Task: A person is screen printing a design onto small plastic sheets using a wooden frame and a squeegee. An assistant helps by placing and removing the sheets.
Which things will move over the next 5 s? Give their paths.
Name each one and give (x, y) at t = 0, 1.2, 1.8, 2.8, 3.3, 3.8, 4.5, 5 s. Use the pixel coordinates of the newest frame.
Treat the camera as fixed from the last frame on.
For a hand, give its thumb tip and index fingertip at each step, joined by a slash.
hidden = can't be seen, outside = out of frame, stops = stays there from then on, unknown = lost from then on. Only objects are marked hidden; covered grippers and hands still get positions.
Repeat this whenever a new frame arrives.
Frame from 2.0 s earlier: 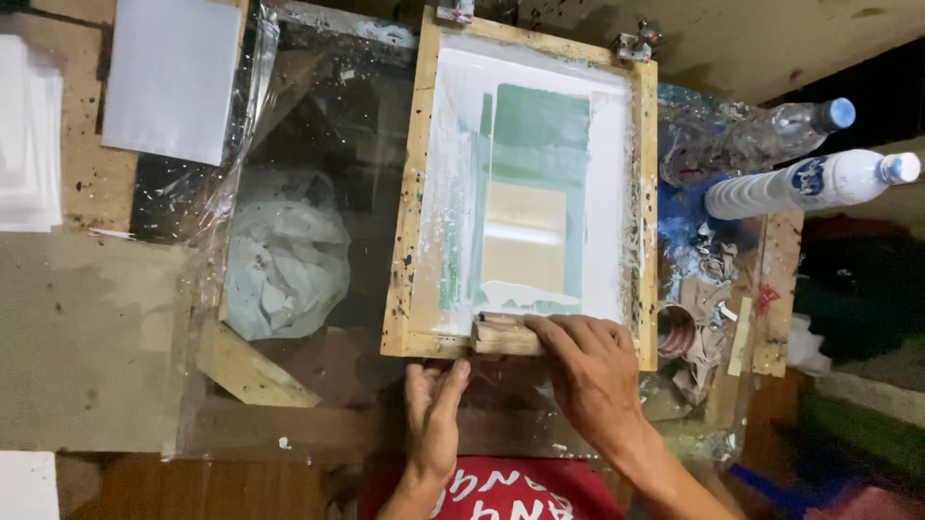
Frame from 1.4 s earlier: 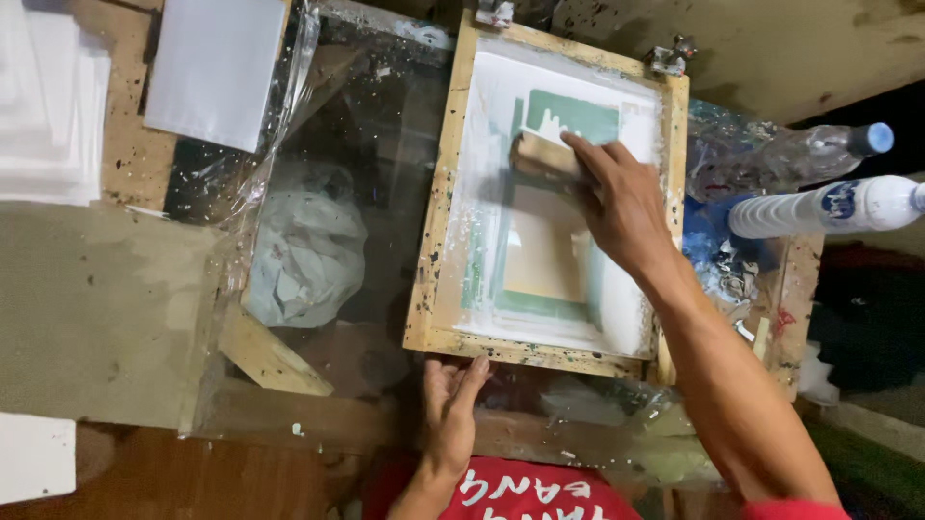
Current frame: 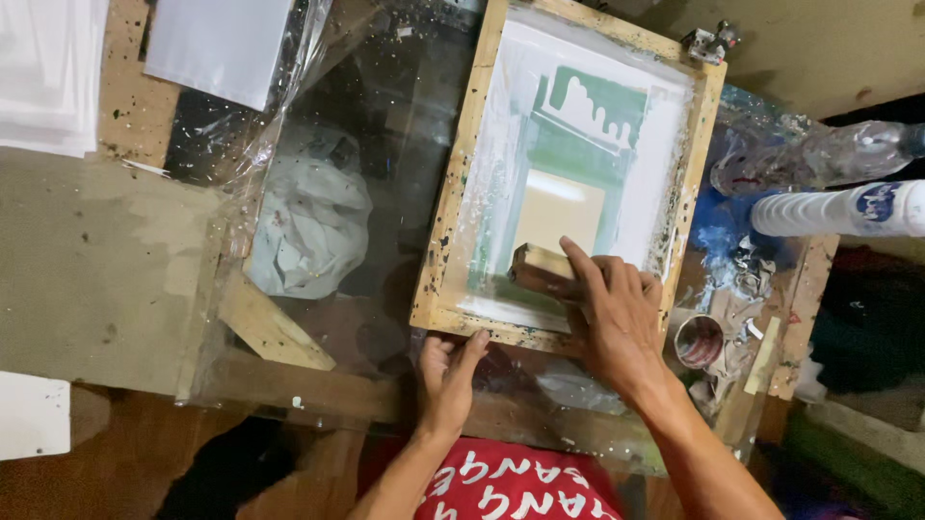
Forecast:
wooden squeegee: (561, 273) (548, 256) (576, 150) (584, 128) (909, 163) outside outside (891, 116)
wooden screen printing frame: (569, 179) (570, 176) (571, 182) (574, 182) (710, 128) (847, 44) (852, 68) (714, 107)
small plastic sheet with white print: hidden hidden hidden hidden (605, 282) (561, 224) (563, 225) (510, 255)
left hand: (482, 346)/(459, 355) (482, 343)/(467, 349) (493, 339)/(477, 338) (487, 347)/(490, 343) (546, 287)/(556, 272) (537, 166)/(516, 177) (527, 154)/(535, 154) (440, 194)/(436, 194)
right hand: (568, 346)/(570, 250) (576, 286)/(553, 238) (585, 193)/(584, 132) (590, 171)/(587, 111) (901, 225)/outside outside outside unknown

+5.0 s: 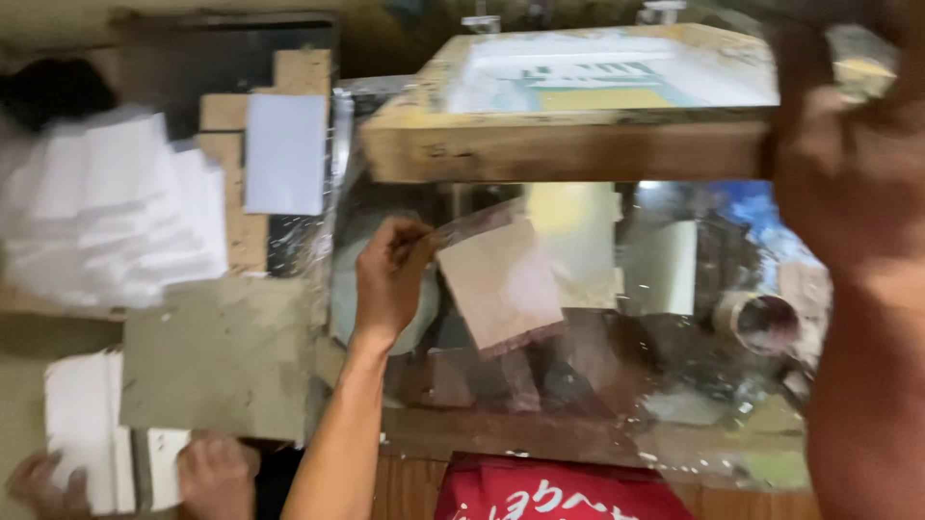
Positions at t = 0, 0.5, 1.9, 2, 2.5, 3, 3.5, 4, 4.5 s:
wooden squeegee: (779, 69) (750, 111) (567, 309) (571, 323) (567, 168) (561, 296) (556, 276) (556, 306) (554, 223)
wooden screen printing frame: (620, 114) (611, 136) (574, 203) stops
small plastic sheet with white print: (500, 282) (333, 322) hidden hidden hidden hidden hidden hidden hidden
left hand: (431, 247)/(429, 247) (264, 327)/(233, 314) (539, 390)/(507, 398) (541, 389)/(506, 398) (540, 387)/(514, 394) (526, 370)/(514, 384) (528, 368)/(521, 376) stops

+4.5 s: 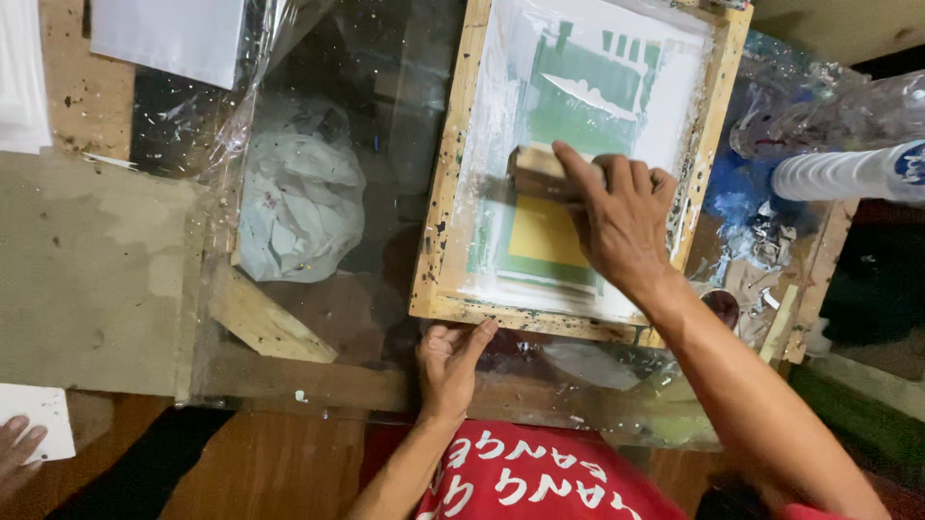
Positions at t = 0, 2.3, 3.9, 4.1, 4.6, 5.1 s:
wooden squeegee: (558, 173) outside hidden hidden (626, 95) (572, 184)
wooden screen printing frame: (578, 152) (802, 53) hidden hidden (583, 155) (586, 140)
small plastic sheet with white print: hidden (539, 231) (202, 266) (201, 268) (220, 276) hidden
left hand: (491, 333)/(477, 342) (505, 175)/(493, 159) (57, 284)/(43, 280) (89, 313)/(27, 318) (152, 202)/(151, 187) (491, 354)/(467, 336)
right hand: (579, 206)/(564, 154) outside unknown

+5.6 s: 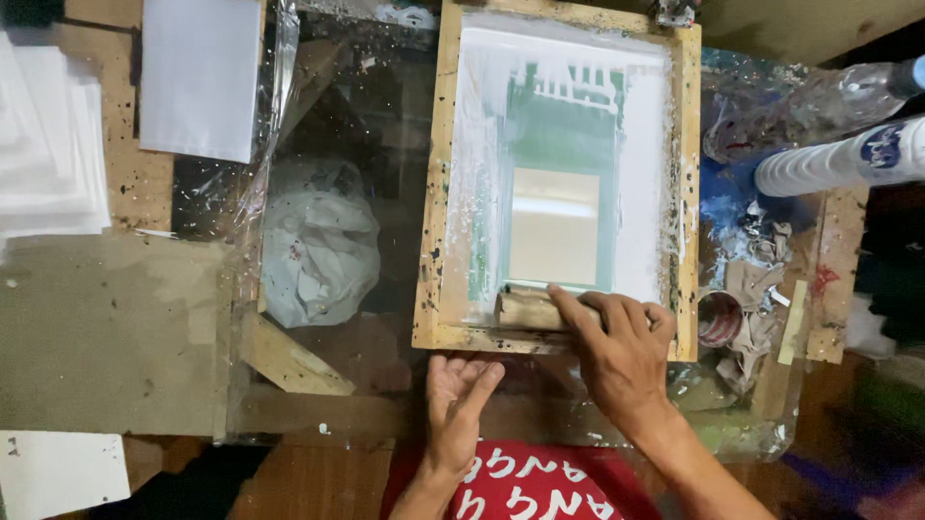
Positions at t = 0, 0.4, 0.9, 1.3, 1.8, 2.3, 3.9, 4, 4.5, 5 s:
wooden squeegee: (546, 309) (555, 116) (535, 278) (536, 233) (545, 193) (537, 240) hidden hidden hidden outside
wooden screen printing frame: (561, 176) (558, 178) (552, 178) (554, 176) (553, 180) (552, 177) hidden (652, 69) (673, 81) (700, 96)
left hand: (496, 377)/(459, 386) (490, 370)/(464, 376) (477, 357)/(466, 349) (479, 357)/(466, 347) (478, 355)/(468, 354) (486, 348)/(473, 350) (499, 163)/(500, 168) (500, 170)/(499, 183) (497, 176)/(494, 190) (476, 225)/(488, 221)
right hand: (556, 339)/(558, 294) (584, 141)/(563, 103) (574, 304)/(540, 262) (564, 248)/(542, 218) (564, 231)/(557, 177) (558, 267)/(538, 223) unknown

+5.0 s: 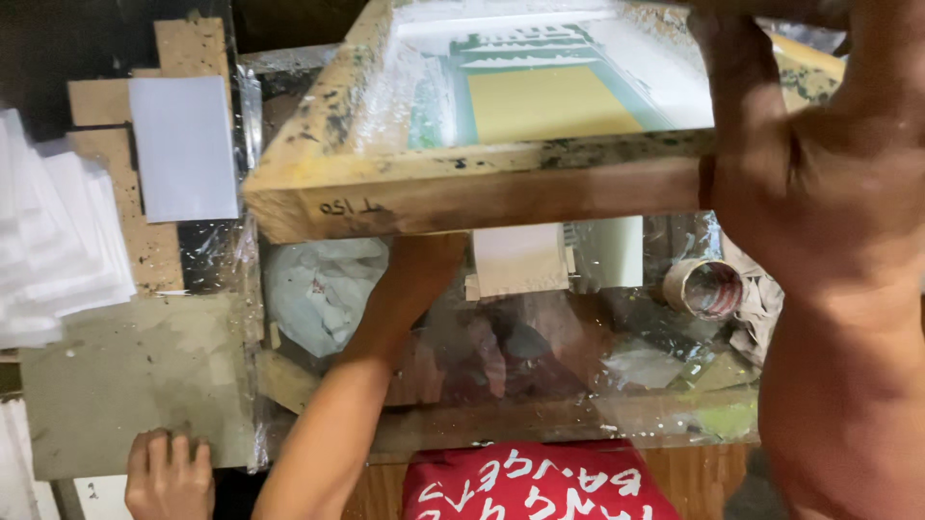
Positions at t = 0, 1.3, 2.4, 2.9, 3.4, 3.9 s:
wooden squeegee: (781, 9) (488, 43) (507, 248) (502, 238) (503, 276) (491, 152)
wooden screen printing frame: (549, 95) (532, 186) (517, 177) (518, 181) (514, 179) (510, 183)
small plastic sheet with white print: (516, 250) (216, 373) hidden hidden hidden hidden
left hand: (446, 238)/(458, 232) (492, 381)/(464, 370) (490, 380)/(456, 394) (476, 365)/(466, 353) (477, 362)/(467, 353) (477, 362)/(470, 366)
right hand: (729, 7)/outside (528, 60)/(501, 33) (543, 254)/(512, 225) (541, 257)/(508, 217) (542, 290)/(502, 260) (524, 176)/(490, 130)

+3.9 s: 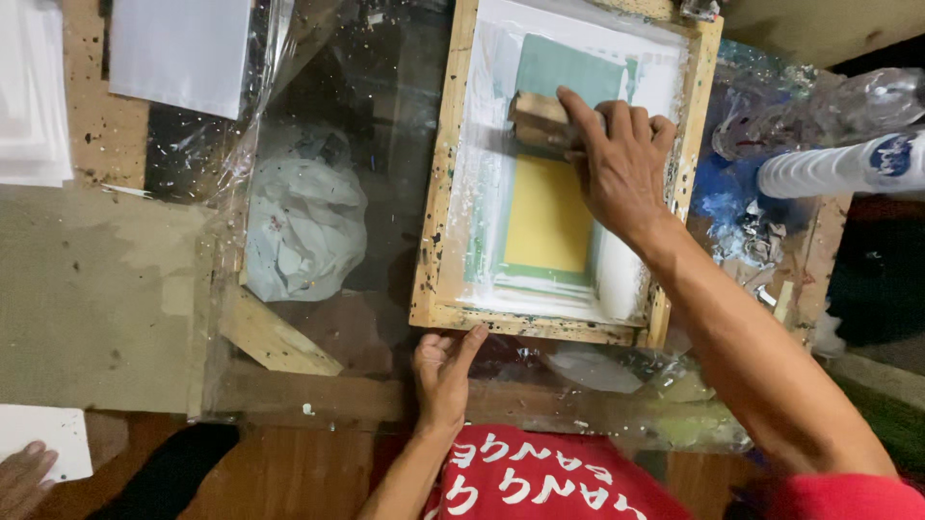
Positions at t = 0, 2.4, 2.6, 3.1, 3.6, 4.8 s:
wooden squeegee: (558, 123) outside (876, 168) (631, 223) outside (567, 130)
wooden screen printing frame: (564, 162) (729, 72) (723, 105) (618, 144) (565, 174) (574, 158)
small plastic sheet with white print: hidden (434, 232) (284, 266) (272, 287) (272, 287) hidden
left hand: (483, 338)/(472, 340) (381, 201)/(386, 193) (180, 273)/(174, 258) (511, 381)/(459, 337) (496, 365)/(467, 350) (509, 369)/(479, 362)
right hand: (581, 158)/(570, 99) outside outside (678, 251)/(673, 211) (616, 28)/outside (594, 148)/(584, 112)

